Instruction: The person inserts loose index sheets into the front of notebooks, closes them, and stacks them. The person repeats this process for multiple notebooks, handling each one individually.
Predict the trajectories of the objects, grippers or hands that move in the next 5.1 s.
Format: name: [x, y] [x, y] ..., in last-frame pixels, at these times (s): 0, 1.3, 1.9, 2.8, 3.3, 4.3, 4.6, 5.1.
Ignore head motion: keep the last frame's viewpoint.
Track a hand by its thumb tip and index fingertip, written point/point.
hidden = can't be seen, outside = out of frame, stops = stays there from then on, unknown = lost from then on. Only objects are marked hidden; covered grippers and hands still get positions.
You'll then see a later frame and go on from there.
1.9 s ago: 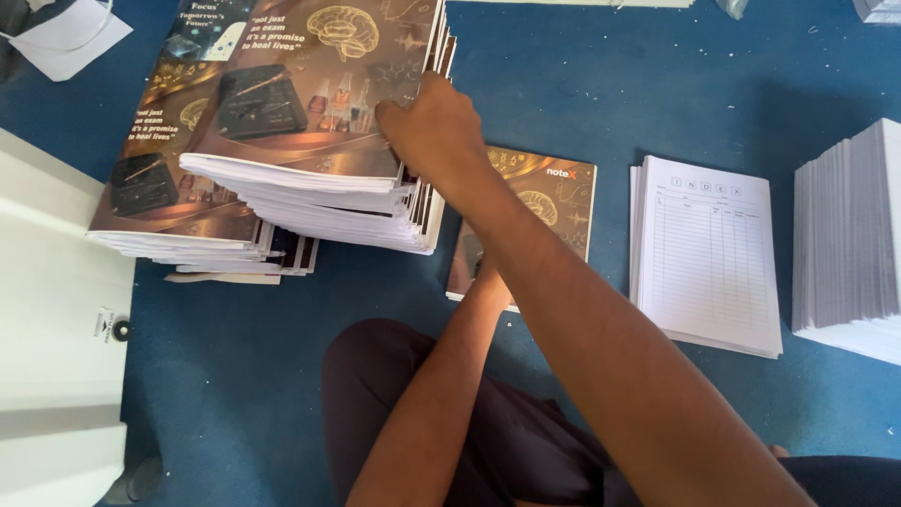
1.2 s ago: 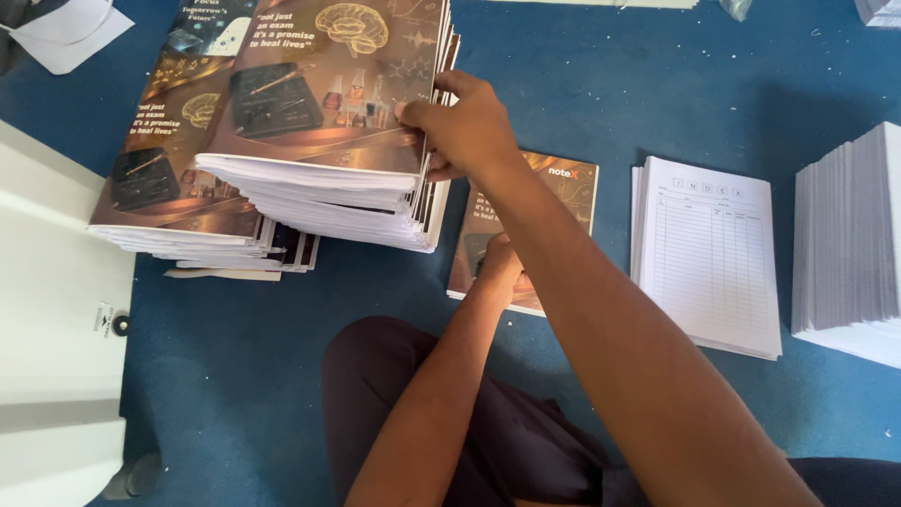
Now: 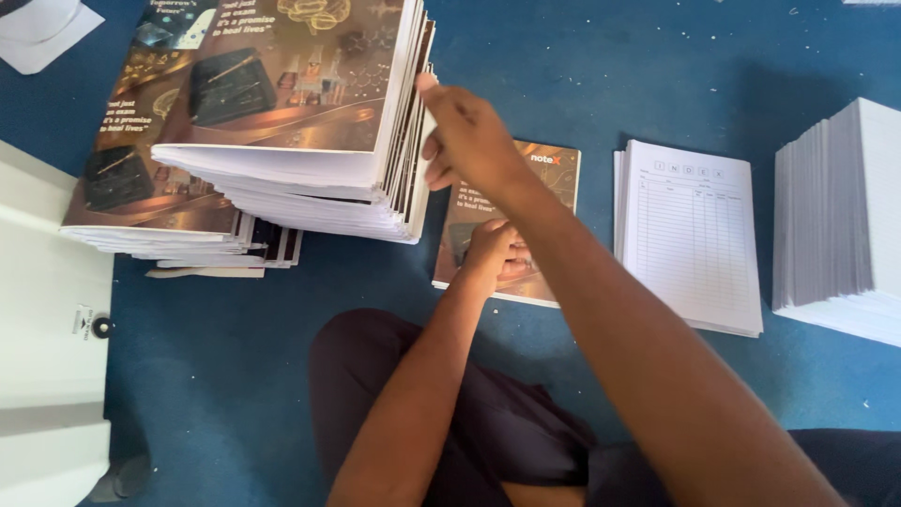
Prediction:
folded white index sheet: [690, 235] [690, 235] [697, 234] [718, 224] [688, 223] [648, 228] [649, 228] [652, 238]
left hand: [518, 222]/[522, 228] [546, 245]/[548, 241] [601, 321]/[634, 289] [592, 311]/[637, 283] [580, 228]/[574, 231] [515, 219]/[524, 234] [512, 242]/[510, 235] [512, 251]/[495, 255]
right hand: [426, 81]/[419, 113] [686, 295]/[732, 292] [672, 305]/[758, 305] [671, 287]/[692, 265] [612, 294]/[628, 244] [610, 297]/[632, 258] [606, 300]/[639, 255] [630, 284]/[657, 251]

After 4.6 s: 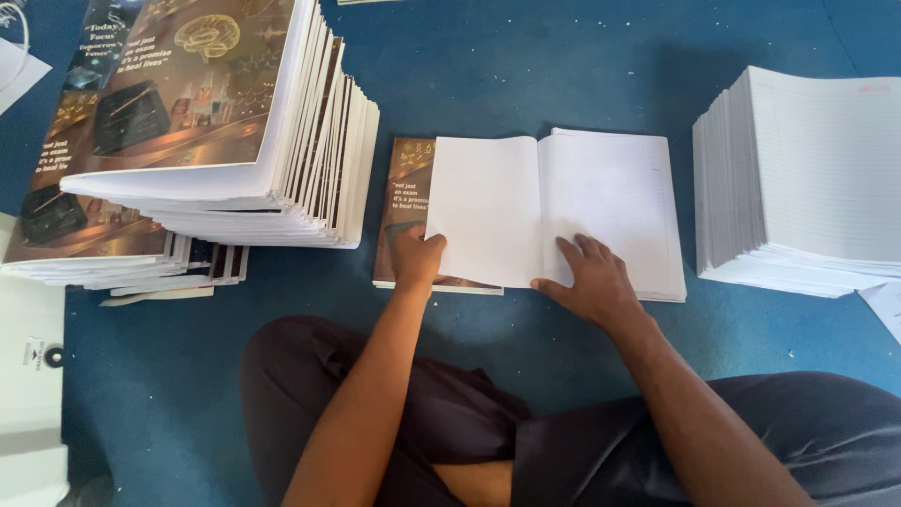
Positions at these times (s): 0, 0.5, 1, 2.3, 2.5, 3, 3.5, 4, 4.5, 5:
folded white index sheet: [543, 211] [538, 220] [542, 221] [556, 211] [560, 212] [569, 208] [580, 206] stops
bundle of white ruled pages: [831, 165] [831, 165] [831, 165] [811, 157] [788, 163] [780, 130] [682, 125] [617, 110] [571, 117] [588, 159]
left hand: [444, 239]/[443, 232] [444, 247]/[429, 253] [437, 231]/[433, 227] [459, 236]/[454, 232] [458, 235]/[454, 228] [466, 228]/[449, 250] [533, 218]/[534, 207] [660, 150]/[613, 137] [570, 161]/[579, 159] [543, 165]/[563, 160]
right hand: [535, 284]/[564, 239] [552, 267]/[577, 233] [646, 206]/[656, 192] [829, 232]/[893, 229] [829, 221]/[860, 231] [838, 175]/[836, 174] [733, 167]/[727, 150] [652, 202]/[653, 166] [574, 247]/[598, 202] [633, 179]/[628, 195]

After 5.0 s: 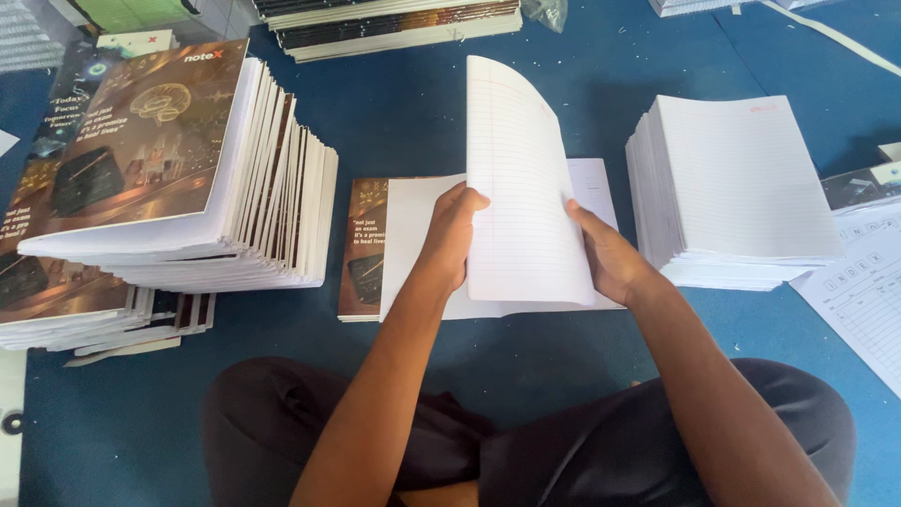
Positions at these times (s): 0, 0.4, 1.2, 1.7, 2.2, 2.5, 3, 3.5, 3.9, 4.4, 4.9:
folded white index sheet: [411, 239] [411, 239] [460, 242] [457, 240] [459, 238] [454, 237] [454, 233] [424, 216] [455, 226] stops
bundle of white ruled pages: [525, 190] [517, 197] [548, 209] [540, 218] [540, 222] [542, 224] [541, 220] [529, 216] [537, 216] hidden hidden
left hand: [483, 199]/[504, 192] [458, 207]/[473, 208] [418, 283]/[378, 263] [427, 285]/[379, 261] [425, 269]/[387, 242] [409, 235]/[449, 246] [498, 293]/[500, 265] [477, 260]/[468, 236] [479, 267]/[472, 239] [437, 237]/[438, 214] [443, 242]/[433, 216]
right hand: [569, 205]/[573, 218] [550, 223]/[568, 204] [581, 226]/[590, 205] [572, 235]/[586, 213] [572, 238]/[587, 215] [572, 237]/[587, 217] [568, 241]/[584, 221] [557, 238]/[571, 216] [545, 243]/[555, 222] [547, 230]/[542, 219] [540, 238]/[536, 221]

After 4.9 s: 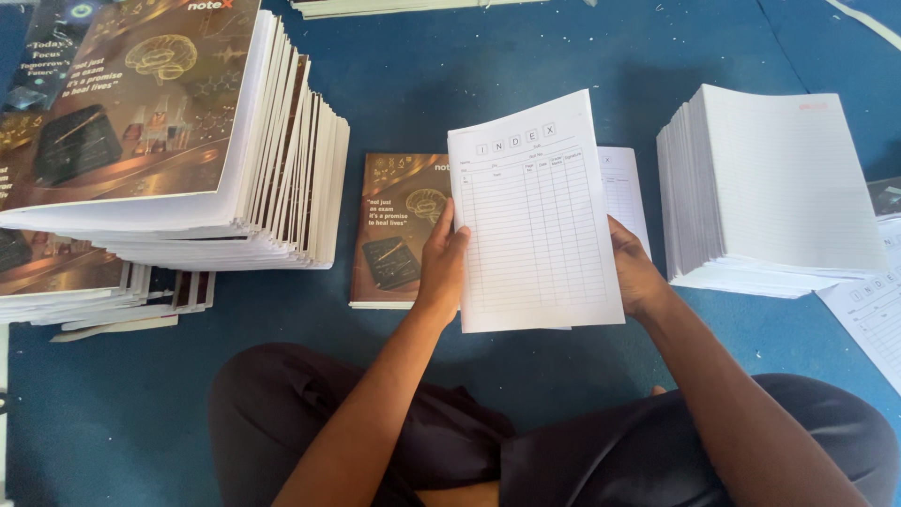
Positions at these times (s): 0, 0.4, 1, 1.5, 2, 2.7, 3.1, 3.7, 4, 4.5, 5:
folded white index sheet: [532, 215] [531, 216] [529, 215] [528, 216] [526, 215] [524, 221] [519, 222] [531, 226] [528, 221] [566, 204] [592, 206]
brown noteX notebook cover: [403, 225] [403, 225] [403, 225] [403, 225] [403, 225] [403, 225] [403, 225] [403, 225] [403, 225] [403, 225] [429, 244]
left hand: [467, 230]/[455, 201] [466, 228]/[453, 199] [464, 228]/[451, 199] [464, 225]/[475, 222] [470, 230]/[482, 227] [472, 227]/[482, 222] [474, 221]/[491, 215] [476, 228]/[488, 221] [476, 228]/[484, 223] [453, 217]/[450, 209] [452, 322]/[455, 270]
right hand: [573, 231]/[567, 212] [573, 232]/[565, 220] [572, 233]/[561, 220] [572, 236]/[560, 222] [567, 242]/[564, 225] [564, 240]/[561, 229] [600, 216]/[558, 240] [587, 222]/[574, 224] [559, 244]/[565, 223] [591, 228]/[596, 205] [612, 227]/[615, 208]

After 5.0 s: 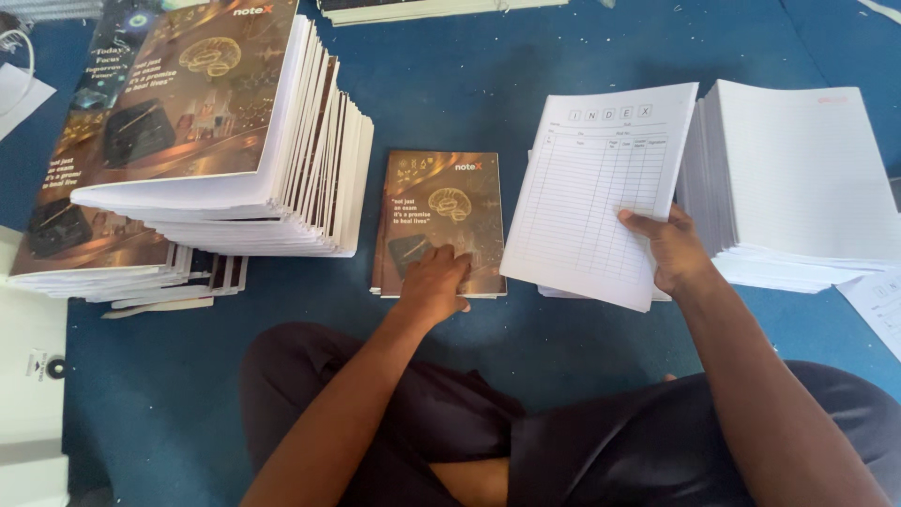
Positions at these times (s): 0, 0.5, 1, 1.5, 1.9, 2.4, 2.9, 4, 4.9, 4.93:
folded white index sheet: [601, 196] [607, 195] [595, 207] [567, 219] [559, 211] [553, 214] [575, 192] [577, 309] hidden hidden
brown noteX notebook cover: [441, 220] [437, 226] [439, 222] [455, 204] [463, 206] [457, 199] [476, 189] [508, 217] stops
left hand: [464, 309]/[468, 260] [457, 274]/[457, 269] [456, 240]/[452, 240] [488, 250]/[479, 241] [454, 234]/[441, 217] [423, 228]/[401, 218] [422, 215]/[411, 193] [442, 224]/[440, 195] [450, 228]/[447, 200] [450, 228]/[447, 199]
right hand: [620, 216]/[624, 198] [627, 216]/[633, 198] [611, 224]/[618, 206] [573, 234]/[581, 223] [560, 236]/[564, 220] [553, 238]/[556, 223] [560, 237]/[560, 216] [558, 248]/[557, 226] stops

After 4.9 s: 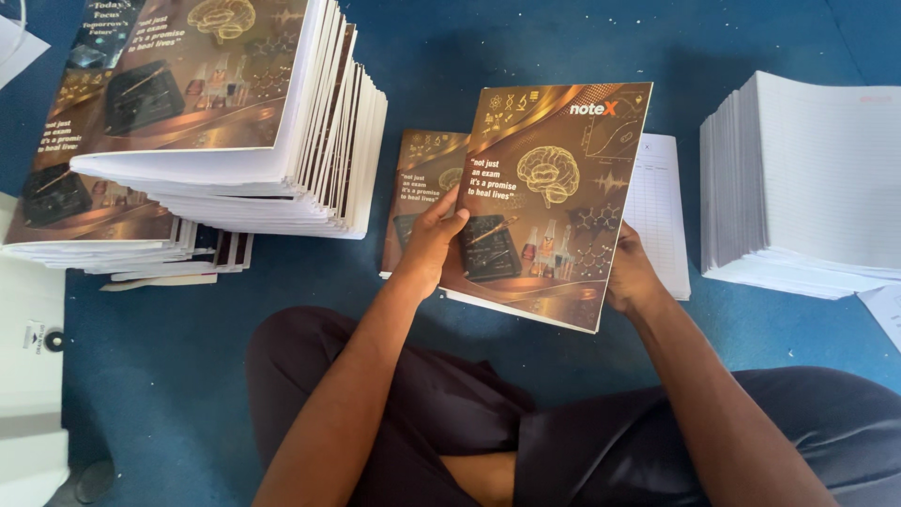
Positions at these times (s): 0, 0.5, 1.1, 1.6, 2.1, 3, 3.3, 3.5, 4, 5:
brown noteX notebook cover: [543, 203] [547, 201] [548, 197] [543, 199] [539, 199] [519, 183] [534, 148] [495, 101] [280, 21] [185, 62]
left hand: [468, 213]/[465, 184] [471, 214]/[469, 187] [474, 215]/[474, 188] [478, 219]/[476, 187] [471, 216]/[466, 181] [445, 198]/[447, 173] [406, 182]/[437, 187] [410, 191]/[432, 199] [414, 188]/[438, 198] [433, 196]/[443, 197]
right hand: [579, 238]/[578, 221] [584, 238]/[582, 227] [579, 245]/[577, 226] [572, 254]/[575, 231] [577, 240]/[581, 211] [562, 238]/[560, 209] [573, 210]/[572, 178] [541, 171]/[541, 147] [356, 55]/[358, 31] [237, 101]/[262, 101]

